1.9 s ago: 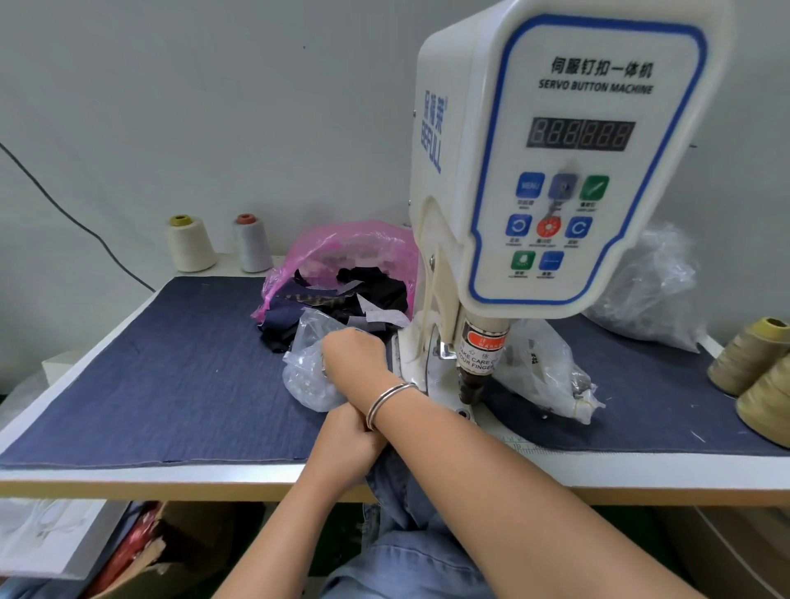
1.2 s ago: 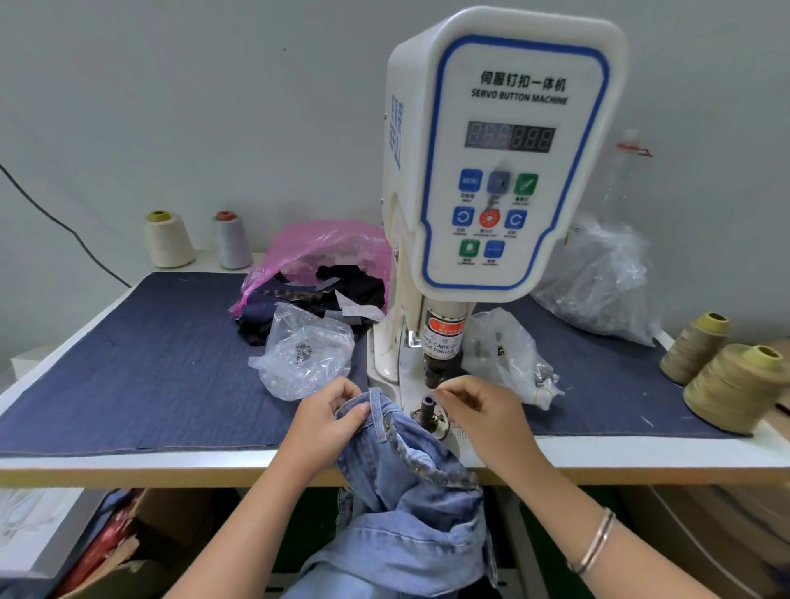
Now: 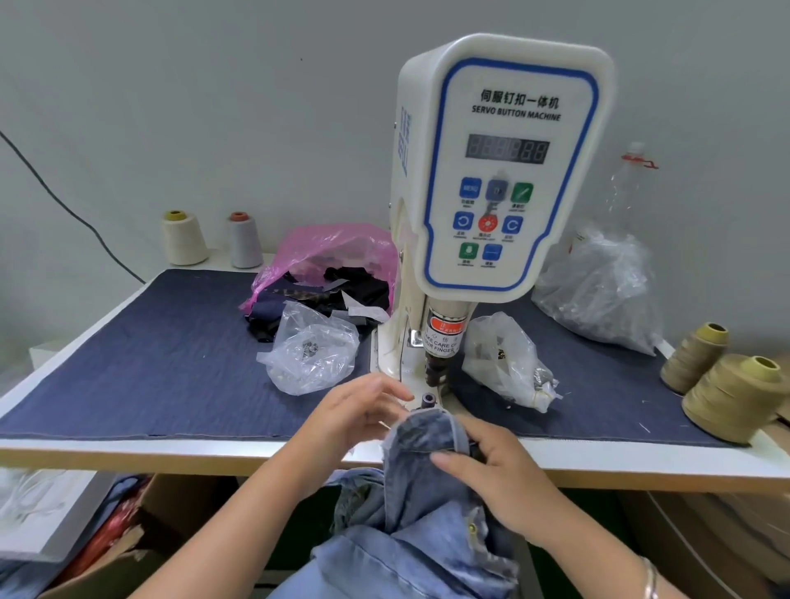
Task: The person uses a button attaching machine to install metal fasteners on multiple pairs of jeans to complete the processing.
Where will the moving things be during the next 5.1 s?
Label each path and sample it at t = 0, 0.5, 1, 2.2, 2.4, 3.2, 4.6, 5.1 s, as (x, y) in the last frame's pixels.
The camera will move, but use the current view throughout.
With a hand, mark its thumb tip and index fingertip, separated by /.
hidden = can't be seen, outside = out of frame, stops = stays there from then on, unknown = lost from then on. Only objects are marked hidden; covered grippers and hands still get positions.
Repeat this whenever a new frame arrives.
blue denim jeans: (420, 525) (479, 509) (452, 518) (437, 525) (424, 523) (431, 511) (420, 497) (416, 495)
left hand: (396, 386)/(411, 406) (376, 410)/(376, 426) (456, 396)/(450, 406) (386, 451)/(392, 457) (352, 440)/(361, 443) (403, 423)/(393, 431) (388, 404)/(387, 411) (393, 396)/(393, 405)
right hand: (430, 453)/(410, 434) (537, 428)/(530, 401) (449, 427)/(445, 436) (492, 449)/(468, 409) (444, 472)/(433, 463) (440, 421)/(422, 420) (461, 419)/(441, 420) (437, 461)/(436, 443)

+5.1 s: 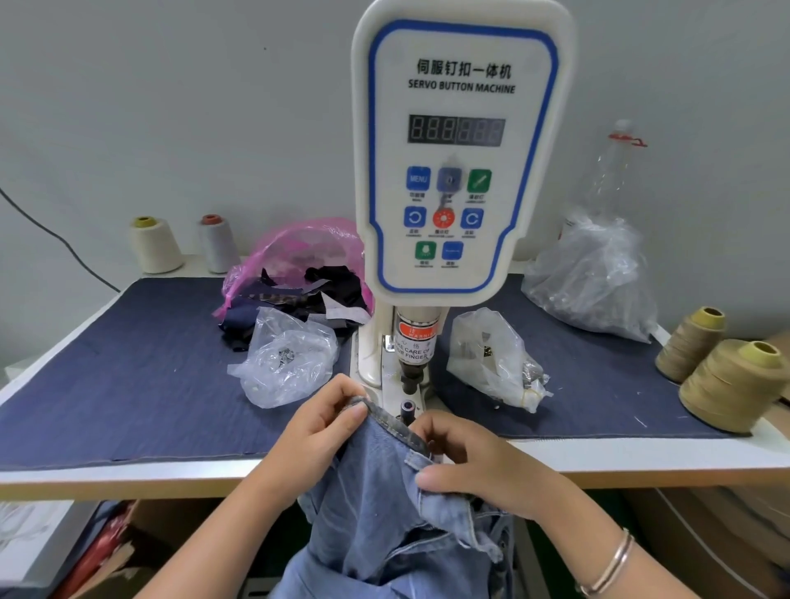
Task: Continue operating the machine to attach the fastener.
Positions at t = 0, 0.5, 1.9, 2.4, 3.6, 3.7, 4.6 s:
left hand: (367, 408)/(369, 417) (377, 413)/(382, 427) (371, 398)/(366, 424) (369, 397)/(362, 424) (374, 433)/(358, 450) stops
right hand: (413, 478)/(412, 459) (413, 459)/(396, 432) (423, 421)/(430, 401) (420, 424)/(432, 403) (489, 360)/(490, 354) (484, 364)/(486, 355) (486, 358)/(482, 355)

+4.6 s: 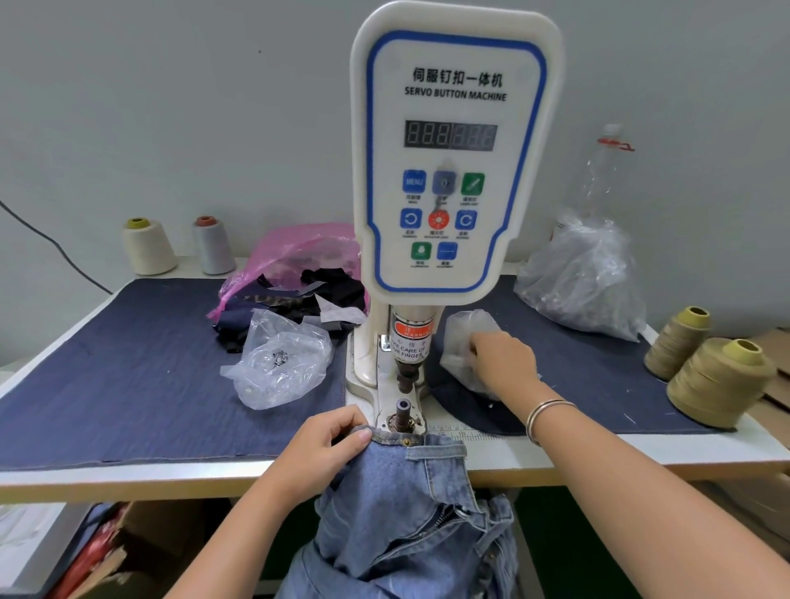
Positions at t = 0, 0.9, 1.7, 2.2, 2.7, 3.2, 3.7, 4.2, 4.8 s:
blue denim jeans: (401, 521) (401, 535) (402, 535) (401, 537) (403, 538) (385, 551) (351, 545) (353, 547) (346, 551)
left hand: (370, 433)/(357, 447) (372, 435)/(356, 450) (370, 433)/(359, 449) (370, 434)/(360, 450) (371, 434)/(362, 449) (361, 436)/(369, 435) (348, 433)/(353, 436) (350, 433)/(353, 434) (350, 441)/(361, 446)
right hand: (480, 358)/(476, 354) (419, 396)/(414, 407) (403, 403)/(409, 395) (404, 393)/(419, 372) (403, 403)/(417, 368) (356, 444)/(331, 448) (291, 356)/(288, 354) (287, 358)/(281, 359) (286, 355)/(281, 355)

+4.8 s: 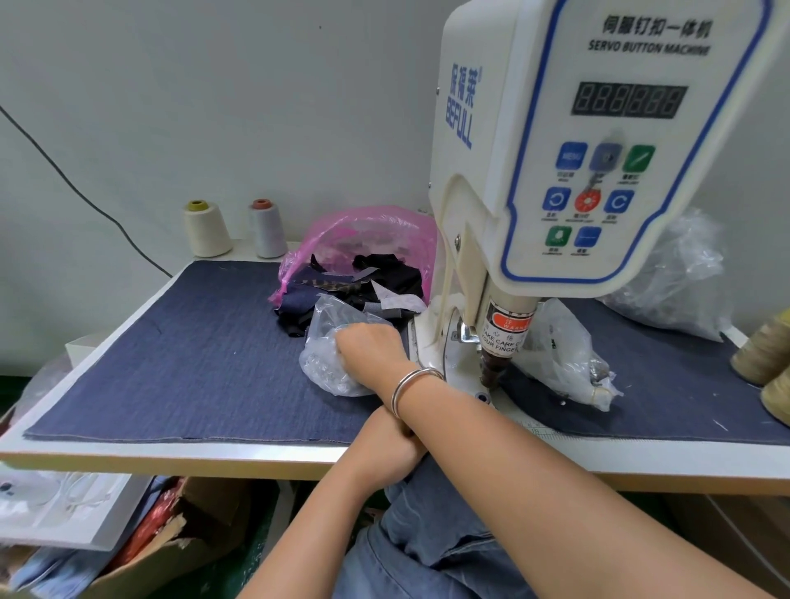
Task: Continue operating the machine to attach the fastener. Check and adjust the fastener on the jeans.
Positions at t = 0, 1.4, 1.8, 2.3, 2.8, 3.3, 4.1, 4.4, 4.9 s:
blue denim jeans: (426, 543) (467, 543) (467, 543) (475, 560) (501, 548) (503, 541) (493, 553) (495, 554) (484, 532)
left hand: (424, 432)/(437, 438) (446, 431)/(436, 443) (446, 430)/(437, 444) (471, 451)/(462, 462) (458, 462)/(461, 481) (487, 467)/(475, 447) (478, 462)/(474, 459) (481, 458)/(469, 432) (461, 422)/(453, 426)
right hand: (348, 341)/(342, 341) (476, 392)/(475, 391) (479, 394)/(475, 390) (489, 451)/(478, 436) (558, 452)/(558, 458) (567, 435)/(569, 440) (536, 445)/(526, 448) (547, 452)/(539, 447) (507, 414)/(511, 425)

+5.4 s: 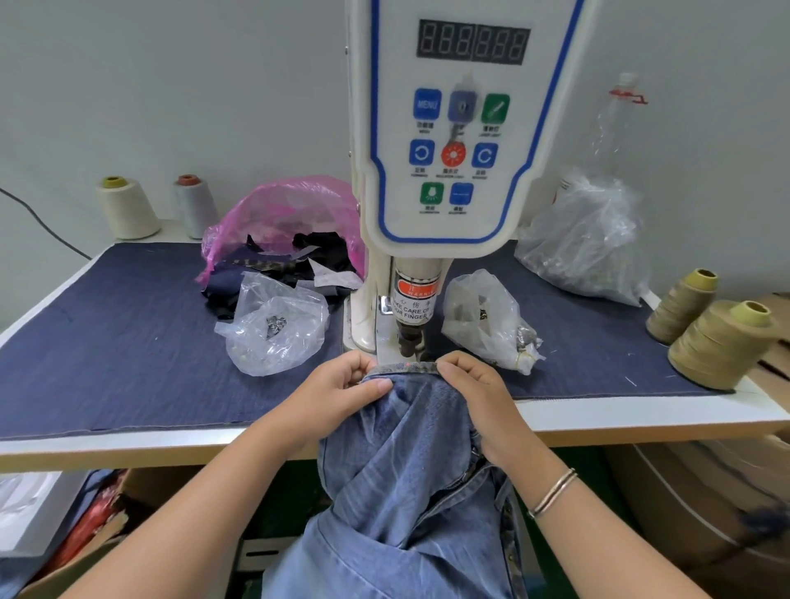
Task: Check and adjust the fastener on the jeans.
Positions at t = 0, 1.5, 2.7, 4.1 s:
blue denim jeans: (401, 488) (404, 487) (493, 481) (490, 485)
left hand: (390, 382)/(381, 386) (392, 389)/(379, 383) (444, 466)/(456, 447) (400, 439)/(401, 451)
right hand: (433, 364)/(432, 380) (433, 366)/(434, 386) (579, 367)/(557, 365) (557, 391)/(487, 361)

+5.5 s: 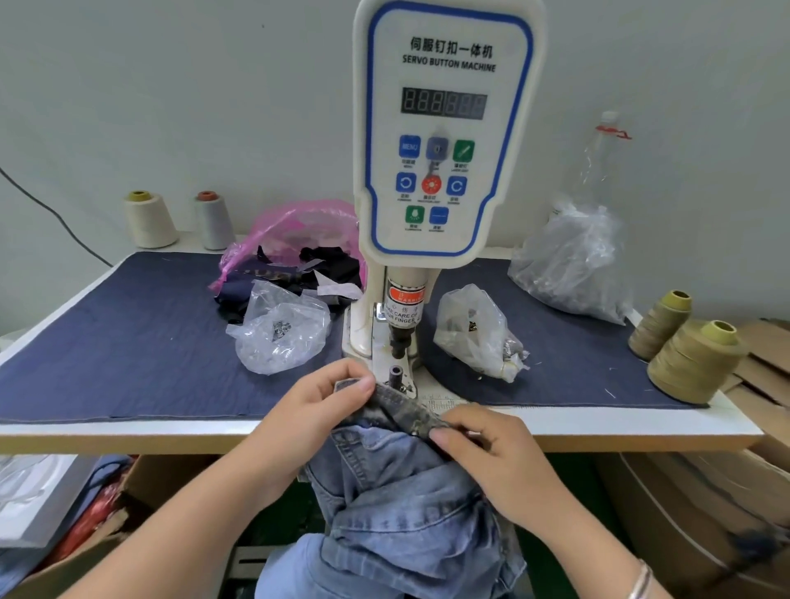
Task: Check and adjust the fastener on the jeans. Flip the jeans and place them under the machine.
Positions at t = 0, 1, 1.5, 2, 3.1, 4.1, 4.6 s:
blue denim jeans: (407, 500) (419, 512) (418, 513) (419, 515) (413, 521) stops
left hand: (390, 381)/(378, 402) (411, 406)/(405, 411) (416, 405)/(406, 415) (411, 410)/(399, 418) (403, 408)/(407, 403) (412, 407)/(414, 431) (408, 425)/(414, 433)
right hand: (424, 430)/(425, 434) (416, 427)/(406, 423) (425, 427)/(412, 424) (420, 410)/(421, 434) (416, 426)/(409, 444) (415, 420)/(417, 443) (416, 429)/(418, 435)

